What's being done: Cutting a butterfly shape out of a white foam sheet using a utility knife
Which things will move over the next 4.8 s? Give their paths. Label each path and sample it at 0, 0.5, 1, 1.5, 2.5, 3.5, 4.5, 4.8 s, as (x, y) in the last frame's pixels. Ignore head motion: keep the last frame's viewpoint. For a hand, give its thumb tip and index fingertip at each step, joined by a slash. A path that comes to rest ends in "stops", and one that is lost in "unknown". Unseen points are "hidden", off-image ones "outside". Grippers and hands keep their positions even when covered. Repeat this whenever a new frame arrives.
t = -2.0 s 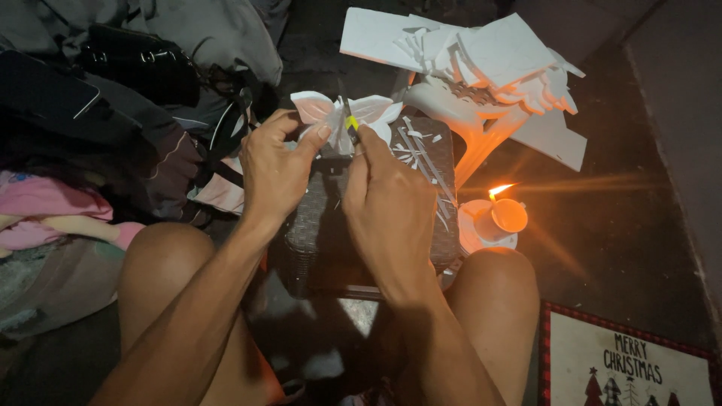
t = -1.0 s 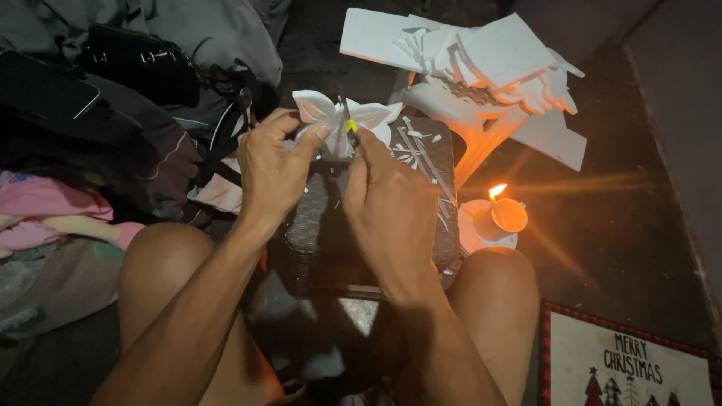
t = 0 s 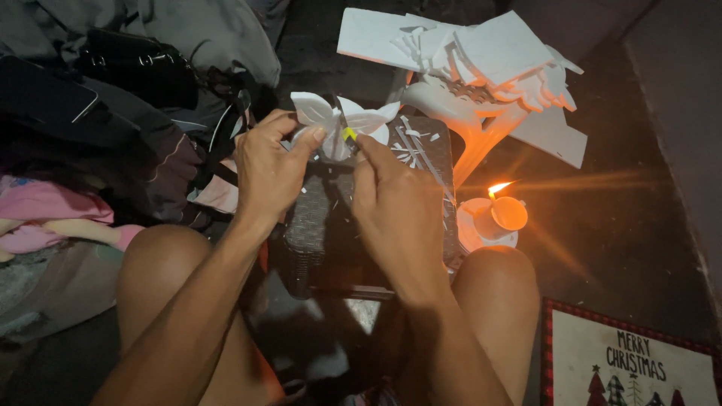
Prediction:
yellow utility knife: (349, 133) (455, 71) (424, 94) (388, 123) (383, 127) (432, 110) (386, 130) (384, 130)
white foam butterfly: (340, 124) (345, 133) (358, 168) (369, 192) (369, 195) (328, 121) (327, 131) (326, 130)
left hand: (322, 130)/(318, 142) (328, 147)/(321, 155) (345, 175)/(337, 181) (351, 195)/(343, 199) (350, 199)/(349, 197) (319, 129)/(312, 126) (328, 139)/(317, 138) (341, 143)/(335, 113)
right hand: (367, 162)/(359, 144) (462, 110)/(465, 86) (405, 131)/(414, 117) (386, 166)/(388, 154) (386, 180)/(383, 163) (412, 126)/(405, 135) (357, 150)/(357, 172) (356, 151)/(356, 171)

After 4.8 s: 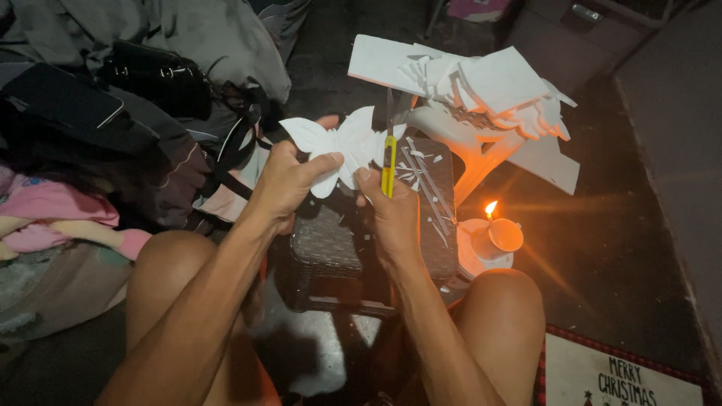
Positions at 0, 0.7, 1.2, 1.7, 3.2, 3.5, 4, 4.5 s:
yellow utility knife: (389, 149) (393, 148) (412, 150) (447, 144) (356, 158) (354, 157) (357, 156) (363, 150)
white foam butterfly: (335, 147) (339, 148) (358, 145) (400, 127) (346, 116) (347, 117) (349, 118) (354, 123)
left hand: (350, 159)/(344, 131) (340, 154)/(335, 158) (330, 180)/(338, 170) (353, 192)/(356, 188) (325, 138)/(326, 139) (323, 138)/(323, 141) (325, 137)/(325, 147) (331, 140)/(333, 141)
right hand: (362, 167)/(361, 186) (367, 165)/(363, 185) (385, 164)/(383, 183) (421, 153)/(412, 169) (367, 181)/(369, 162) (366, 179)/(367, 162) (367, 178)/(370, 160) (374, 169)/(377, 155)

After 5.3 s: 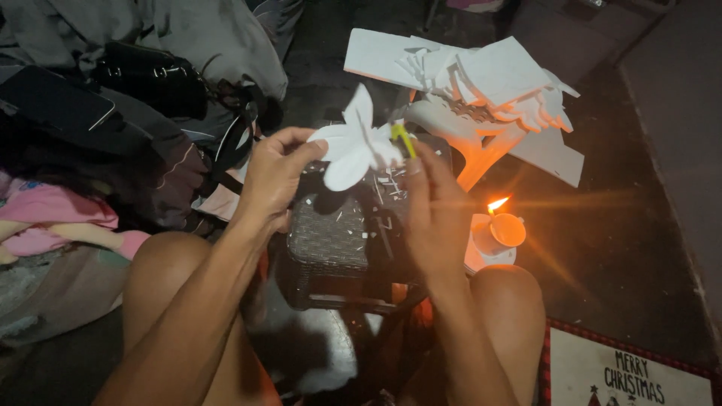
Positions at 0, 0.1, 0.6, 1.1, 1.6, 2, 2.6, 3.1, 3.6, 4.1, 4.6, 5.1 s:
yellow utility knife: (400, 135) (386, 142) (424, 141) (444, 134) (454, 128) (458, 128) (472, 128) (454, 129) (512, 128) (503, 128) (542, 149) (498, 138)
white foam butterfly: (359, 142) (347, 156) (357, 138) (380, 146) (389, 158) (398, 157) (406, 160) (393, 162) (365, 144) (353, 136) (345, 129) (346, 135)
left hand: (325, 144)/(323, 137) (318, 140)/(318, 135) (325, 132)/(309, 135) (353, 155)/(337, 134) (363, 175)/(355, 151) (369, 176)/(356, 161) (326, 136)/(329, 140) (362, 178)/(344, 171) (354, 161)/(345, 166) (345, 155)/(339, 159) (338, 144)/(334, 151) (334, 149)/(330, 156)
right hand: (416, 164)/(411, 145) (397, 168)/(394, 139) (396, 158)/(404, 169) (432, 148)/(427, 157) (437, 145)/(436, 154) (443, 146)/(443, 151) (458, 149)/(455, 151) (440, 150)/(440, 153) (480, 152)/(483, 143) (470, 149)/(464, 145) (507, 145)/(482, 173) (450, 156)/(444, 142)

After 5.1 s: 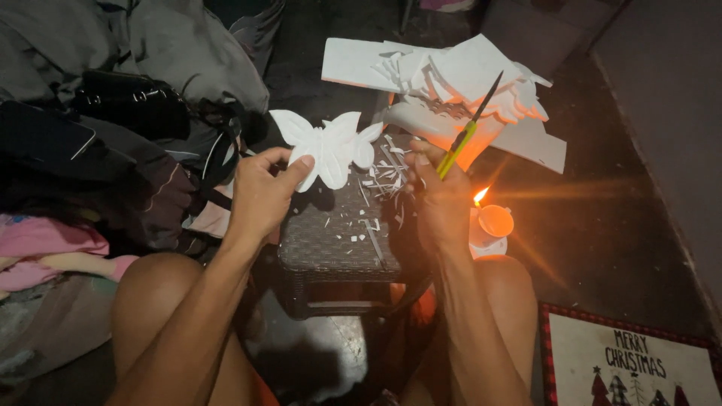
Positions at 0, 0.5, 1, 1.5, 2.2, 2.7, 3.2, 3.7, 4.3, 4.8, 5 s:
yellow utility knife: (465, 134) (472, 134) (470, 131) (477, 133) (446, 131) (443, 136) (415, 142) (468, 138) (517, 133) (461, 141) (423, 145)
white foam butterfly: (319, 145) (318, 147) (320, 149) (324, 152) (317, 143) (317, 139) (359, 128) (425, 106) (486, 98) (415, 110) (369, 123)
left hand: (309, 160)/(307, 167) (308, 166)/(305, 171) (312, 168)/(309, 174) (313, 169)/(311, 174) (309, 160)/(309, 167) (317, 167)/(314, 161) (329, 186)/(319, 162) (304, 165)/(295, 143) (315, 158)/(309, 141) (359, 169)/(353, 151) (354, 166)/(343, 159)
right hand: (421, 156)/(415, 143) (414, 157)/(418, 149) (426, 149)/(420, 142) (443, 145)/(428, 155) (409, 159)/(410, 147) (424, 147)/(418, 177) (384, 158)/(390, 177) (434, 145)/(432, 159) (486, 139)/(481, 162) (422, 145)/(419, 160) (397, 159)/(398, 171)

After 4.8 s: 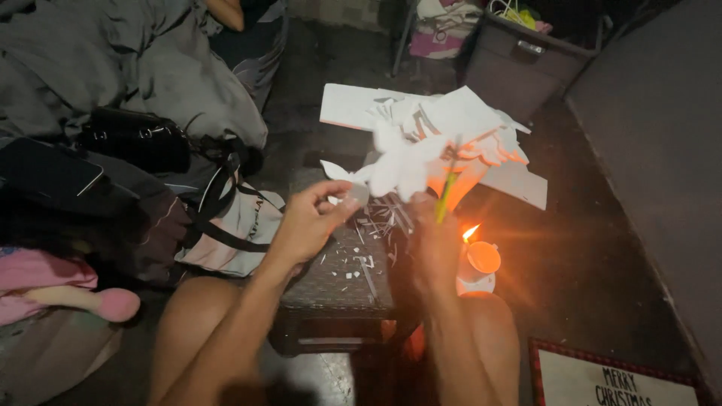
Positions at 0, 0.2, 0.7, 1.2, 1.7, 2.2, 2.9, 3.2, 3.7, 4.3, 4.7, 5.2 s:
yellow utility knife: (449, 186) (415, 188) (376, 179) (394, 167) (393, 172) (416, 171) (405, 175) (380, 181) (391, 176) (364, 190) (412, 183) (385, 184)
white foam butterfly: (407, 159) (365, 168) (292, 151) (279, 153) (299, 159) (316, 160) (342, 213) stops
white foam butterfly: (349, 179) (349, 179) (351, 182) (356, 166) (353, 167) (389, 158) (373, 167) (350, 175) (360, 172) (356, 177) (344, 170) (349, 175)
left hand: (355, 208)/(349, 191) (349, 205)/(340, 197) (286, 188)/(282, 187) (276, 187)/(274, 190) (296, 191)/(291, 191) (299, 194)/(281, 181) (304, 179)/(301, 184) (336, 194)/(333, 199) (340, 213)/(329, 197) (332, 207)/(332, 201) stops
right hand: (413, 189)/(410, 202) (390, 200)/(391, 211) (360, 197)/(374, 203) (369, 188)/(374, 196) (370, 189)/(380, 185) (395, 186)/(398, 201) (381, 191)/(386, 201) (362, 199)/(367, 198) (374, 192)/(376, 199) (366, 217)/(356, 181) (383, 196)/(388, 178) (365, 213)/(359, 190)

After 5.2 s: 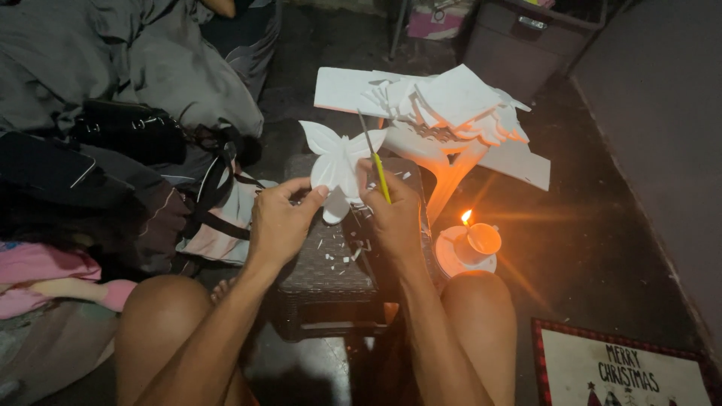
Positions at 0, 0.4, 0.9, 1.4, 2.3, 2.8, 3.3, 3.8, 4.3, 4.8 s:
yellow utility knife: (379, 168) (394, 160) (434, 156) (428, 156) (394, 160) (406, 158) (412, 157) (414, 158) (389, 163) (390, 163)
white foam butterfly: (336, 197) (336, 197) (336, 197) (333, 197) (340, 197) (338, 196) (337, 198) (299, 138) (307, 143) (313, 151)
white foam butterfly: (342, 159) (346, 154) (407, 137) (402, 136) (366, 143) (379, 138) (383, 136) (387, 135) (357, 141) (354, 142)
left hand: (322, 190)/(321, 187) (320, 199)/(322, 177) (300, 199)/(293, 172) (314, 206)/(300, 203) (338, 182)/(336, 182) (308, 196)/(297, 168) (322, 209)/(308, 203) (283, 171)/(274, 154) (296, 177)/(290, 163) (302, 183)/(299, 182)
right hand: (360, 198)/(353, 175) (365, 178)/(374, 185) (415, 169)/(415, 185) (406, 170)/(408, 182) (376, 181)/(376, 192) (384, 178)/(384, 187) (384, 177)/(388, 184) (395, 172)/(389, 181) (372, 181)/(372, 184) (372, 182)/(374, 179)

